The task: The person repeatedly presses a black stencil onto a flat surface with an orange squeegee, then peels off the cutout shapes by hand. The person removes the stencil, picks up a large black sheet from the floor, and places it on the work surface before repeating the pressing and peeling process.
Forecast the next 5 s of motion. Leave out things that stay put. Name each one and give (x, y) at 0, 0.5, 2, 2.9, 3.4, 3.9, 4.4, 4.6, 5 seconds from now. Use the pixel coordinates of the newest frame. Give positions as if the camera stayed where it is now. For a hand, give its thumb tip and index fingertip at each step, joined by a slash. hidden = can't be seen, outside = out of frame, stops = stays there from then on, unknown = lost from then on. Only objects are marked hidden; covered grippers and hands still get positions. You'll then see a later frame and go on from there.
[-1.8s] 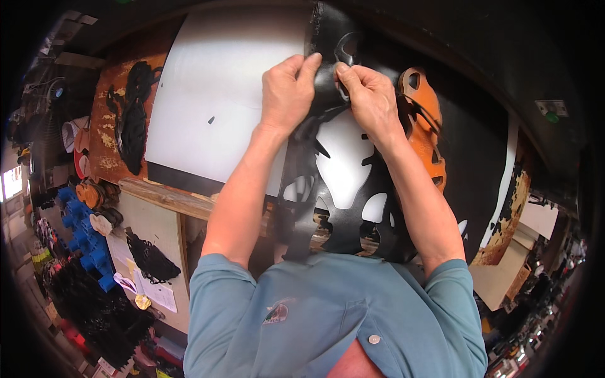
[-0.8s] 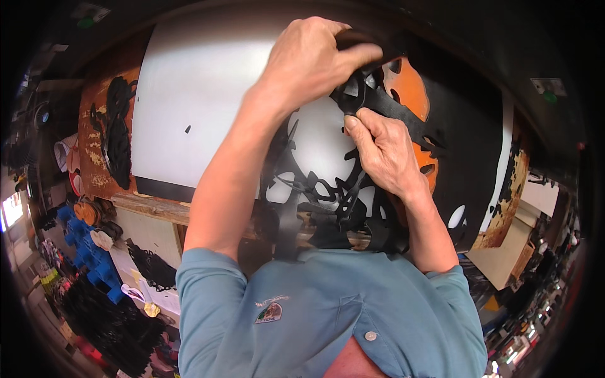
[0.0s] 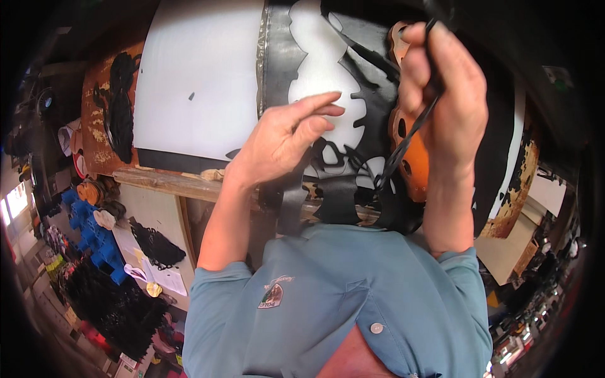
orange cutting die: (408, 132) (408, 132) (408, 132) (416, 105) (413, 97) (416, 103) (421, 96) (426, 92) (400, 58)
black openwork cutout piece: (397, 156) (354, 105) (162, 179) (56, 123) (114, 114) (116, 96) hidden hidden hidden
left hand: (324, 123)/(335, 98) (353, 173)/(348, 145) (237, 183)/(251, 156) (53, 107)/(62, 89) (115, 146)/(115, 146) (350, 88)/(347, 86) (360, 45)/(356, 51) (350, 26)/(348, 30) (347, 23)/(339, 12)
right hand: (443, 37)/(403, 47) outside/(374, 2) (271, 206)/(255, 186) (415, 120)/(427, 99) (396, 157)/(435, 112) (391, 160)/(423, 117) (395, 147)/(423, 106) (402, 135)/(430, 94) (378, 111)/(403, 71)

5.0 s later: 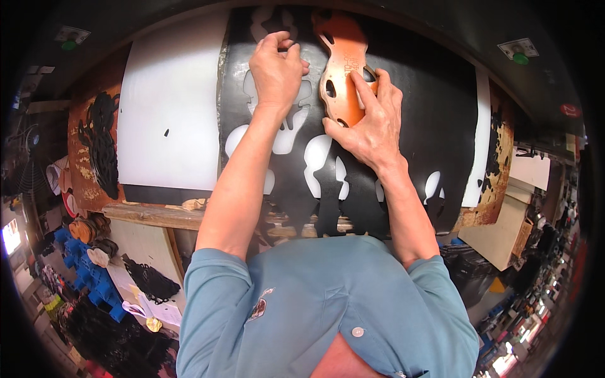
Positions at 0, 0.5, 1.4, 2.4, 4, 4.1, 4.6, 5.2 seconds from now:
orange cutting die: (343, 68) (350, 89) hidden hidden (382, 201) (380, 206) (379, 212) (409, 197)
large black sheet with cutouts: (340, 128) (340, 128) (353, 169) (349, 159) (326, 200) stops
black openwork cutout piece: hidden hidden hidden hidden (361, 246) (357, 247) (306, 239) (277, 254)
sliding wooden table with white cutting board: (284, 113) (284, 113) (314, 116) (307, 111) (275, 175) stops
left hand: (296, 44)/(288, 35) (295, 61)/(290, 50) (321, 192)/(318, 198) (341, 186)/(333, 185) (349, 219)/(337, 184) (383, 257)/(365, 201) (282, 214)/(293, 205) (255, 232)/(267, 226)
right hand: (336, 122)/(353, 79) (348, 164)/(381, 104) (517, 155)/(512, 154) (427, 174)/(428, 176) (390, 236)/(383, 186) (387, 227)/(374, 192) (391, 227)/(375, 193) (391, 229)/(416, 203)

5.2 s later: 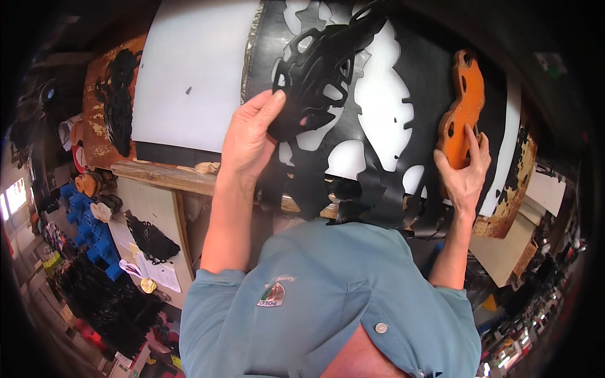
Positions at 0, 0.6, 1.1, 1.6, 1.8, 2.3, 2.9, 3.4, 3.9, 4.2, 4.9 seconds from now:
orange cutting die: (463, 112) (462, 129) (462, 129) (462, 129) (462, 129) (462, 129) (462, 129) (464, 115) (462, 108) (480, 136) (431, 85)
black openwork cutout piece: (317, 76) (346, 77) (327, 98) (216, 110) (182, 137) (77, 107) (124, 99) (116, 93) hidden hidden hidden
left hand: (278, 94)/(294, 94) (315, 110)/(329, 103) (300, 126)/(306, 122) (172, 130)/(182, 128) (146, 153)/(157, 152) (44, 108)/(54, 99) (113, 136)/(117, 134) (201, 70)/(205, 59) (428, 72)/(435, 48) (415, 193)/(431, 180) (386, 102)/(394, 81)
right hand: (440, 150)/(469, 123) (338, 136)/(343, 88) (455, 53)/(443, 54) (506, 73)/(499, 72) (508, 65)/(497, 64) (432, 62)/(428, 68) (438, 65)/(435, 72) (438, 120)/(473, 101) (434, 153)/(466, 121) (468, 163)/(482, 128) (421, 140)/(443, 103)

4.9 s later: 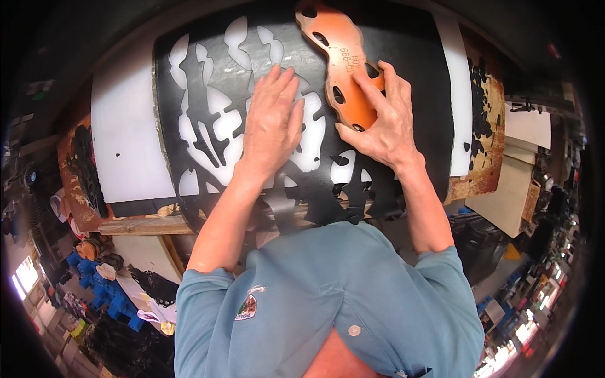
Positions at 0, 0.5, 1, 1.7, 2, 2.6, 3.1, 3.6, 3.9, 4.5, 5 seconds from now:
orange cutting die: (343, 64) (354, 77) (360, 95) (360, 95) (360, 95) (360, 95) (360, 95) (349, 57) (367, 65) (422, 79) (445, 92)
large black sheet with cutouts: (302, 118) (302, 118) (316, 132) (321, 168) (319, 169) (315, 162) (306, 146) (297, 122) stops
black openwork cutout piece: hidden hidden hidden hidden hidden hidden hidden hidden hidden (368, 67) (334, 82)
sliding wooden table with white cutting board: (274, 109) (274, 109) (294, 121) (298, 148) (301, 153) (288, 152) (267, 126) (274, 112) stops
left hand: (297, 102)/(297, 79) (294, 109)/(296, 93) (320, 192)/(317, 192) (316, 177)/(304, 188) (316, 174)/(306, 184) (321, 176)/(309, 185) (328, 191)/(317, 197) (313, 66)/(303, 44) (314, 66)/(304, 41) (400, 130)/(371, 108) (344, 117)/(356, 117)
right hand: (348, 125)/(357, 78) (378, 115)/(402, 82) (441, 143)/(440, 156) (477, 140)/(474, 141) (437, 154)/(438, 157) (432, 151)/(435, 152) (418, 149)/(428, 140) (348, 115)/(359, 58) (375, 110)/(376, 54) (442, 92)/(415, 64) (432, 106)/(448, 78)

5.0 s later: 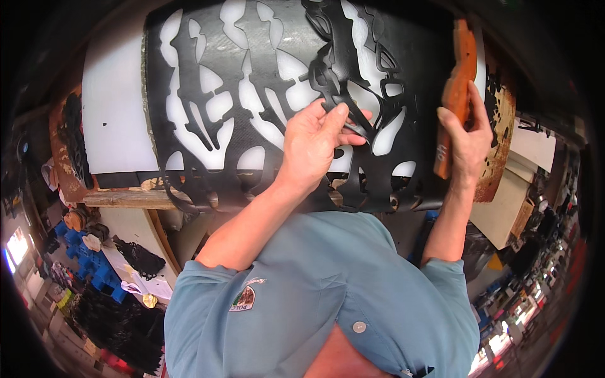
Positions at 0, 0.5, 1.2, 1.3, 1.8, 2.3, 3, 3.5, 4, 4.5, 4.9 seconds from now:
orange cutting die: (458, 96) (446, 95) (443, 102) (443, 102) (443, 102) (443, 102) (443, 79) (449, 89) (442, 86) (463, 110) (445, 96)
black openwork cutout piece: (338, 66) (321, 73) (306, 89) (299, 88) (262, 106) (205, 113) (79, 114) (77, 135) (67, 134) hidden hidden
left hand: (344, 105)/(358, 107) (264, 80)/(273, 90) (294, 112)/(306, 113) (288, 107)/(299, 107) (222, 122)/(234, 124) (179, 150)/(181, 146) (72, 126)/(72, 116) (80, 167)/(77, 170) (212, 51)/(216, 32) (412, 129)/(420, 100) (383, 163)/(401, 150)
right hand: (441, 108)/(463, 83) (426, 101)/(455, 81) (318, 116)/(319, 104) (320, 102)/(321, 95) (437, 27)/(433, 30) (458, 52)/(453, 50) (429, 94)/(440, 83) (434, 122)/(461, 101) (414, 131)/(450, 97) (445, 153)/(469, 115) (426, 148)/(455, 105)

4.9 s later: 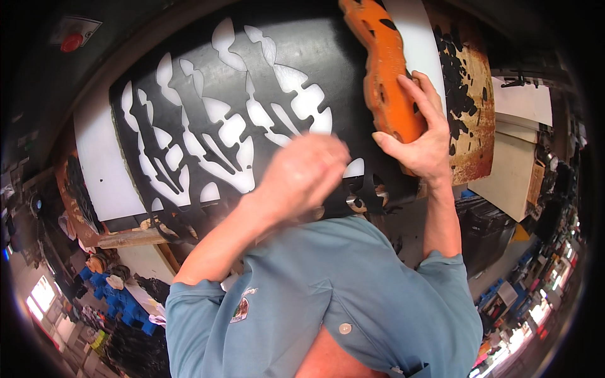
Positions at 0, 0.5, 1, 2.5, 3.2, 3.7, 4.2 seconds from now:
orange cutting die: (388, 74) (354, 71) (367, 88) (367, 88) (367, 88) (345, 52) (407, 45)
large black sheet with cutouts: (260, 118) (260, 118) (272, 127) (298, 177) (274, 165) (254, 122) (254, 122)
sliding wooden table with white cutting board: (251, 109) (251, 109) (256, 99) (274, 126) (256, 129) (244, 114) (244, 114)
left hand: (333, 166)/(345, 148) (290, 110)/(289, 87) (301, 200)/(299, 204) (309, 176)/(297, 180) (310, 188)/(300, 195) (306, 138)/(303, 130) (306, 70)/(290, 43)
right hand: (381, 137)/(401, 80) (354, 124)/(376, 71) (403, 156)/(409, 171) (411, 143)/(413, 147) (401, 149)/(413, 141) (355, 114)/(361, 56) (431, 87)/(407, 43)

